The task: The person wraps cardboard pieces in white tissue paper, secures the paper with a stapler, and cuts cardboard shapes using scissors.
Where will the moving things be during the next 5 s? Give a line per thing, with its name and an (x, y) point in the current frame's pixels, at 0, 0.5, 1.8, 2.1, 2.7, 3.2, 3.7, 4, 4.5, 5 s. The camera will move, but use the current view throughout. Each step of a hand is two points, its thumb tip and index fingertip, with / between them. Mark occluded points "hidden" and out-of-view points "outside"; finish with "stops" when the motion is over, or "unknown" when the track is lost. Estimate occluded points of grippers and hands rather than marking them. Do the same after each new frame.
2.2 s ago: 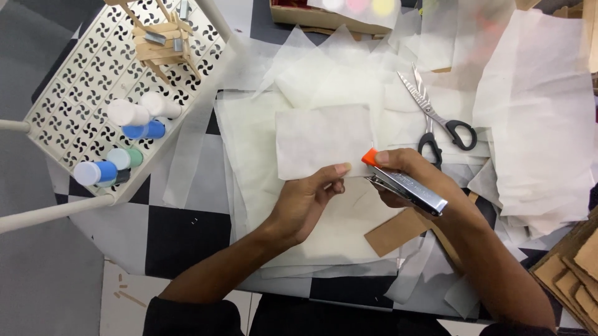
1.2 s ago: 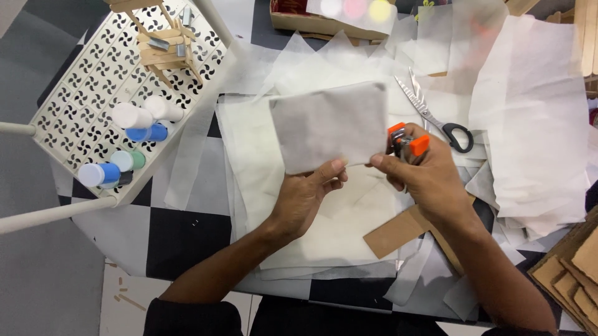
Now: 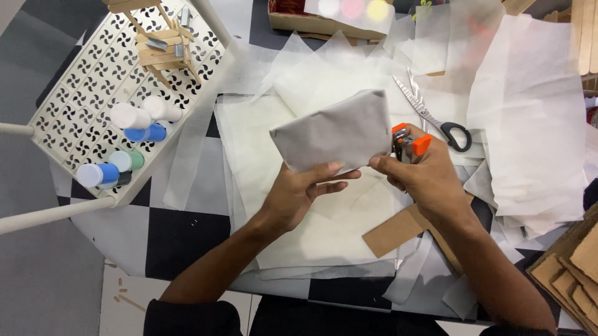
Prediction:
tissue-wrapped cardboard piece: (333, 133) (323, 128) (326, 137) (329, 140) (334, 148) (335, 142) (335, 134) (356, 144) (381, 148) (376, 135)
orange-tipped metal stapler: (408, 145) (399, 144) (384, 188) (387, 190) (394, 189) (396, 190) (389, 174) (403, 195) stops
left hand: (340, 164)/(343, 143) (336, 159)/(333, 138) (335, 162)/(339, 157) (340, 162)/(334, 153) (341, 166)/(340, 162) (345, 163)/(341, 151) (332, 160)/(330, 157) (347, 170)/(349, 154) (330, 151)/(344, 142) (324, 136)/(340, 133)
right hand: (372, 163)/(381, 147) (383, 147)/(380, 151) (373, 165)/(365, 175) (369, 163)/(364, 173) (363, 164)/(368, 177) (366, 168)/(371, 176) (375, 190)/(401, 181) (417, 138)/(413, 123) (426, 152)/(418, 142) (440, 126)/(427, 128)

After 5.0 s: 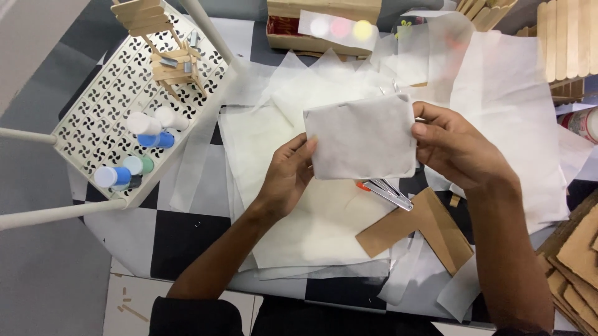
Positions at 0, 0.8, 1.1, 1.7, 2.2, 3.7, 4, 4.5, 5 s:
tissue-wrapped cardboard piece: (361, 137) (386, 159) (376, 161) (384, 180) (382, 189) (439, 135) (485, 112) (437, 134) (480, 138)
large white tissue sheet: (508, 112) (508, 112) (508, 112) (508, 112) (508, 112) (443, 77) (453, 159) (445, 74) (453, 119)
left hand: (315, 139)/(330, 136) (352, 168)/(351, 155) (341, 170)/(347, 170) (351, 185)/(363, 194) (350, 185)/(351, 174) (347, 165)/(353, 164) (348, 166)/(353, 164) (364, 172)/(369, 168) (457, 136)/(419, 77)
right hand: (415, 127)/(405, 130) (417, 161)/(423, 142) (412, 167)/(416, 164) (417, 180)/(442, 196) (424, 193)/(433, 164) (472, 158)/(481, 156) (506, 144)/(508, 150) (484, 152)/(494, 158) (536, 155)/(529, 163)

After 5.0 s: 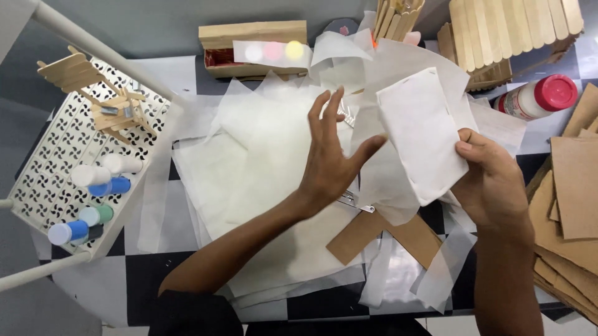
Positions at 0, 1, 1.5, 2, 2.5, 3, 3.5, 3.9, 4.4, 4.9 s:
tissue-wrapped cardboard piece: (421, 133) (462, 139) (469, 160) (456, 151) stops
black-handled scissors: (348, 116) (348, 116) (348, 116) (348, 116) (348, 116) (348, 116) (348, 116) (357, 155) (364, 174) (470, 152)
square brown cardboard sheet: (576, 189) (576, 189) (576, 189) outside outside (491, 153) (299, 125) (286, 145) (270, 141) (280, 148)
large white tissue sheet: (388, 121) (357, 110) stops
left hand: (380, 141)/(340, 90) (441, 143)/(435, 102) (479, 146)/(497, 130) (587, 173)/(595, 142) (582, 178)/(597, 131) (496, 163)/(490, 156) (271, 134)/(275, 126) (251, 152)/(257, 146) (232, 149)/(240, 149) (240, 162)/(247, 156)
right hand: (462, 145)/(458, 153) (481, 139)/(498, 126) (521, 155)/(519, 160) outside outside (585, 186)/outside (393, 157)/(383, 149) (363, 153)/(377, 136) (377, 182)/(387, 148) (480, 166)/(485, 123)

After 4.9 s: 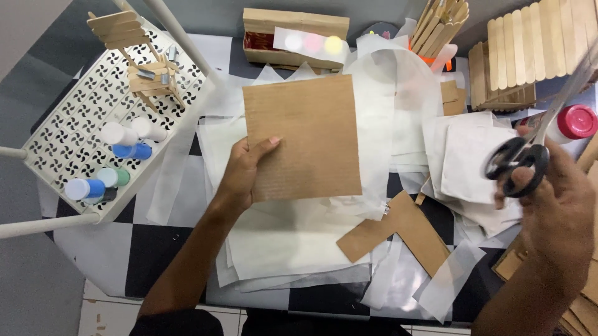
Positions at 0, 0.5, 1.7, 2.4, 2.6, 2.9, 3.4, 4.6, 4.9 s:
black-handled scissors: (537, 138) (424, 145) (392, 146) (389, 147) (389, 148) (381, 153) (352, 221) (349, 205) (352, 202)
square brown cardboard sheet: (303, 138) (322, 156) (317, 144) (314, 144) (314, 145) (315, 145) (284, 111) (299, 124) (296, 122)
left hand: (277, 139)/(280, 136) (296, 152)/(301, 155) (287, 141)/(300, 141) (283, 139)/(298, 140) (287, 143)/(298, 141) (289, 147)/(298, 139) (254, 126)/(270, 117) (274, 145)/(288, 134) (271, 143)/(284, 132)
right hand: (516, 169)/(521, 131) (407, 177)/(406, 141) (378, 173)/(380, 149) (374, 174)/(377, 149) (372, 175)/(376, 150) (364, 177)/(373, 151) (349, 250)/(345, 234) (335, 233)/(334, 208) (339, 232)/(336, 204)

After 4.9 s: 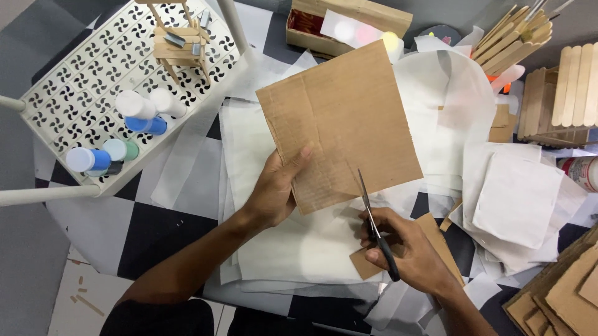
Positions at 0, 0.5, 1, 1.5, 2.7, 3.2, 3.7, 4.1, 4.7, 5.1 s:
black-handled scissors: (370, 215) (369, 210) (367, 212) (368, 210) (365, 206) (374, 210) (372, 212) (388, 176) (380, 167) (387, 170)
square brown cardboard sheet: (340, 127) (337, 127) (339, 127) (349, 123) (346, 124) (360, 144) (362, 150) (381, 106) (375, 106) (382, 116)
left hand: (309, 146)/(321, 134) (334, 181)/(335, 160) (336, 175)/(335, 160) (338, 183)/(344, 164) (341, 187)/(344, 169) (344, 191)/(346, 181) (345, 187)/(345, 179) (369, 127)/(356, 114) (366, 128)/(351, 116) (374, 138)/(359, 125)
right hand: (364, 254)/(360, 220) (359, 245)/(359, 219) (358, 247)/(358, 222) (355, 244)/(357, 220) (351, 248)/(358, 231) (358, 248)/(366, 234) (356, 247)/(362, 229) (369, 209)/(373, 190) (360, 194)/(371, 196) (367, 196)/(374, 197)

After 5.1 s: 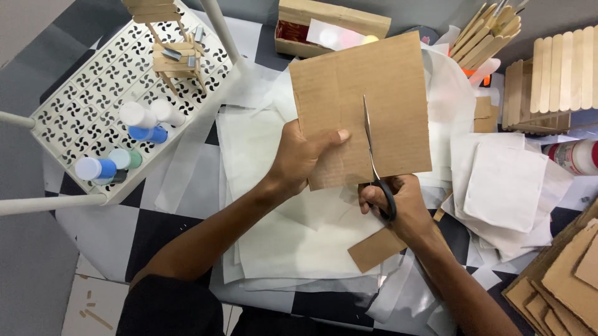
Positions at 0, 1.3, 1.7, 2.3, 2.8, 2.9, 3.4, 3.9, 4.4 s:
black-handled scissors: (373, 162) (381, 166) (399, 184) (409, 189) (430, 197) (432, 194) (474, 225) (528, 136) (560, 130)
square brown cardboard sheet: (362, 111) (367, 112) (382, 110) (395, 111) (394, 104) (396, 101) (416, 128) (394, 95) (419, 114)
left hand: (355, 132)/(343, 121) (356, 126)/(349, 124) (344, 123)/(352, 115) (341, 125)/(354, 112) (338, 123)/(349, 108) (337, 121)/(351, 106) (337, 128)/(348, 142) (356, 152)/(352, 153) (363, 148)/(361, 156)
right hand: (356, 188)/(363, 189) (377, 200)/(359, 197) (397, 222)/(381, 200) (402, 254)/(403, 177) (431, 238)/(425, 195) (430, 238)/(421, 198) (490, 272)/(453, 218) (455, 173)/(483, 142) (493, 157)/(521, 133)

